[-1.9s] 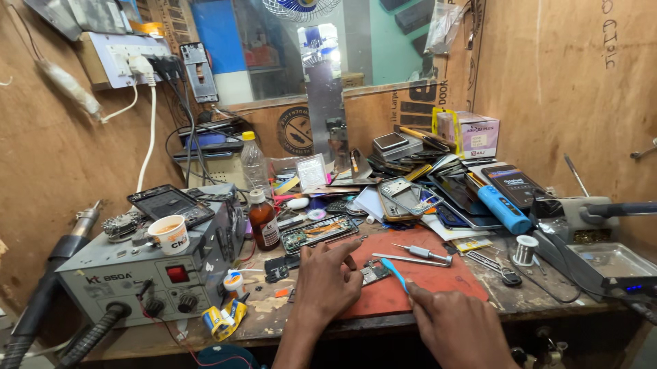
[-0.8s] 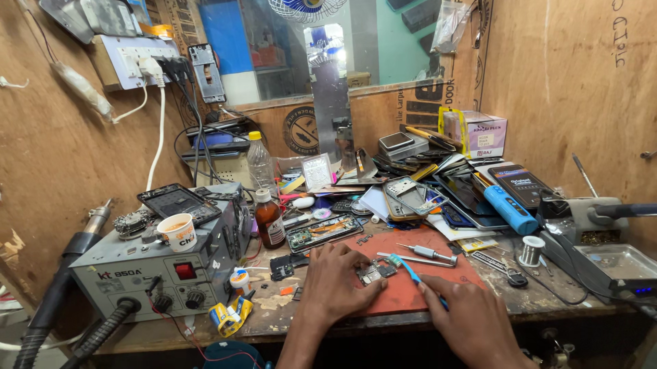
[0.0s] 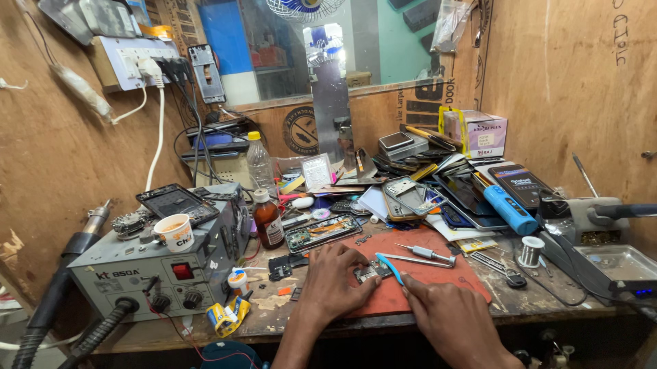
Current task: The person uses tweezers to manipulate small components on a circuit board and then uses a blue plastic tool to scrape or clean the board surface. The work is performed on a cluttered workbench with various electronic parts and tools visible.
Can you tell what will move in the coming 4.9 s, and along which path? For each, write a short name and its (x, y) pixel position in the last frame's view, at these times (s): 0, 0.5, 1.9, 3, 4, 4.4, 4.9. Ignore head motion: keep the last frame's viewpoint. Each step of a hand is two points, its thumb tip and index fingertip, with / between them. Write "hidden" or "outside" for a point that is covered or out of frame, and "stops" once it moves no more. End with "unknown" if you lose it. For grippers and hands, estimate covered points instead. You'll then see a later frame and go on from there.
blue toothbrush: (400, 280) (408, 280) (397, 287) (397, 287) (452, 245) (406, 273) (420, 267)
small phone circuit board: (371, 273) (370, 274) (370, 273) (371, 274) (365, 259) (367, 277) (374, 275)
left hand: (377, 282)/(364, 268) (376, 283)/(366, 267) (378, 283)/(365, 265) (378, 284)/(366, 268) (357, 264)/(358, 249) (371, 283)/(370, 268) (367, 287)/(373, 253)
right hand: (409, 293)/(404, 278) (419, 292)/(413, 272) (409, 306)/(400, 284) (409, 305)/(400, 285) (461, 257)/(463, 246) (424, 290)/(419, 272) (436, 279)/(433, 269)

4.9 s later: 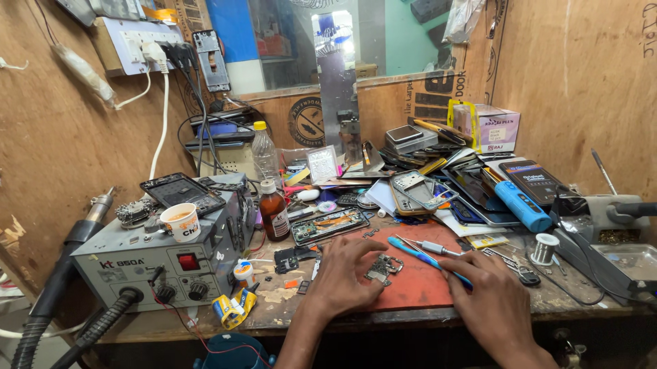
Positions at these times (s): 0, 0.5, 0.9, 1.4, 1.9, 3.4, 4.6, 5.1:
blue toothbrush: (430, 261) (430, 261) (432, 261) (432, 262) (436, 248) (405, 282) (408, 265) (417, 262)
small phone circuit board: (383, 269) (379, 270) (375, 271) (380, 273) (381, 265) (380, 262) (376, 258) (379, 256)
left hand: (376, 281)/(382, 247) (379, 287)/(392, 256) (392, 283)/(370, 255) (376, 281)/(370, 245) (379, 276)/(367, 250) (380, 272)/(367, 234) (377, 268)/(363, 239) (377, 270)/(364, 242)
right hand: (446, 274)/(443, 264) (447, 274)/(441, 263) (448, 276)/(443, 262) (445, 274)/(443, 263) (460, 262)/(463, 256) (418, 303)/(412, 283) (416, 276)/(411, 258) (419, 270)/(424, 262)

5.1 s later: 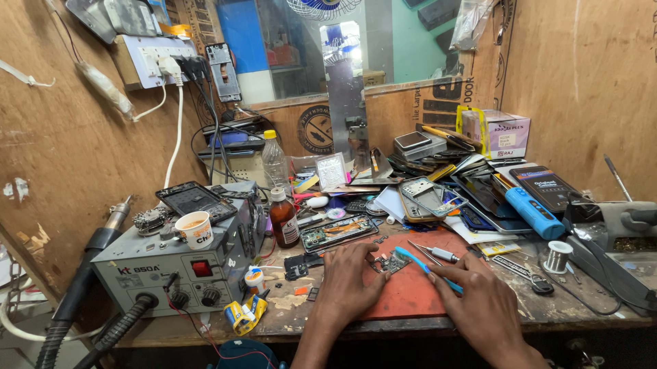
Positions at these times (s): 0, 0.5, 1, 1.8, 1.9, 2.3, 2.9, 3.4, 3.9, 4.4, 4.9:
blue toothbrush: (428, 271) (424, 279) (422, 282) (428, 273) (428, 274) (428, 277) (424, 277) (418, 276) (417, 280) (418, 286) (418, 286)
left hand: (387, 278)/(375, 249) (386, 276)/(373, 251) (387, 277)/(376, 250) (388, 277)/(376, 250) (388, 276)/(376, 249) (387, 277)/(376, 251) (389, 279)/(379, 251) (388, 277)/(386, 269) stops
right hand: (431, 279)/(435, 271) (428, 283)/(429, 269) (426, 290)/(425, 277) (430, 280)/(435, 268) (429, 281)/(434, 271) (435, 285)/(431, 269) (425, 284)/(429, 273) (423, 287)/(423, 276) (426, 291)/(422, 278) (431, 305)/(426, 291) (428, 303)/(423, 292)

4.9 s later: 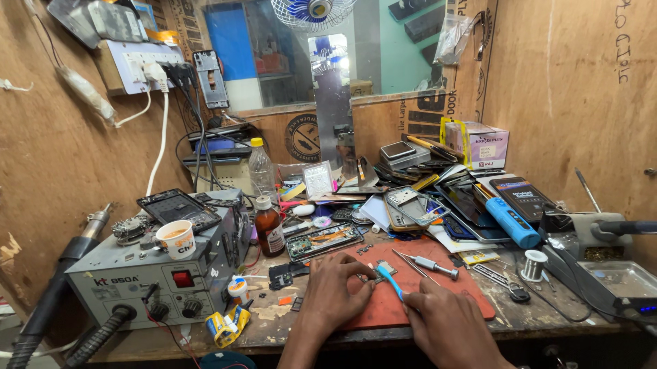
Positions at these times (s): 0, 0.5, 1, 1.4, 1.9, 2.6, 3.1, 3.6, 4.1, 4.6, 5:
blue toothbrush: (401, 294) (399, 293) (393, 285) (397, 283) (403, 286) (401, 278) (395, 284) (395, 284) (393, 292) (400, 298) (395, 292)
left hand: (372, 287)/(371, 279) (372, 286)/(371, 277) (372, 285)/(372, 278) (372, 286)/(372, 279) (372, 287)/(372, 281) (372, 285)/(370, 279) (372, 286)/(362, 259) stops
right hand: (412, 312)/(407, 300) (404, 306)/(402, 297) (401, 295)/(397, 285) (401, 290)/(400, 281) (408, 295)/(409, 288) (406, 285)/(406, 278) (397, 292)/(399, 287) (400, 292)/(401, 284) (401, 303)/(398, 292) (408, 309)/(404, 300) (403, 302)/(399, 294)

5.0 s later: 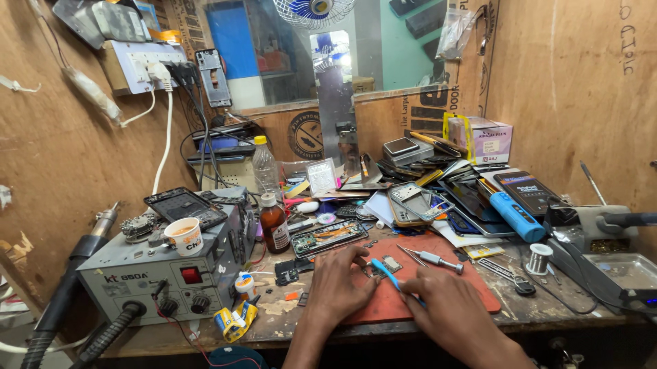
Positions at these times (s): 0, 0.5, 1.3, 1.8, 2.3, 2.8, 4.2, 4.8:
blue toothbrush: (398, 285) (405, 278) (407, 256) (404, 265) (394, 252) stops
metal tweezers: (414, 258) (414, 258) (414, 258) (414, 258) (414, 258) (419, 261) (415, 243) (404, 250)
silver precision screwdriver: (433, 258) (433, 258) (433, 258) (433, 258) (433, 258) (429, 242) hidden (438, 238)
left hand: (377, 280)/(366, 254) (376, 280)/(372, 270) (382, 282)/(363, 264) (373, 282)/(361, 269) (369, 279)/(359, 262) (373, 283)/(365, 264) (372, 285)/(370, 266) (373, 286)/(374, 268)
right hand: (406, 295)/(403, 287) (408, 287)/(409, 279) (411, 259)/(412, 253) (407, 275)/(407, 258) (443, 261)/(447, 245) (430, 266)/(438, 267) (408, 247)/(402, 244) (403, 255)/(401, 252)

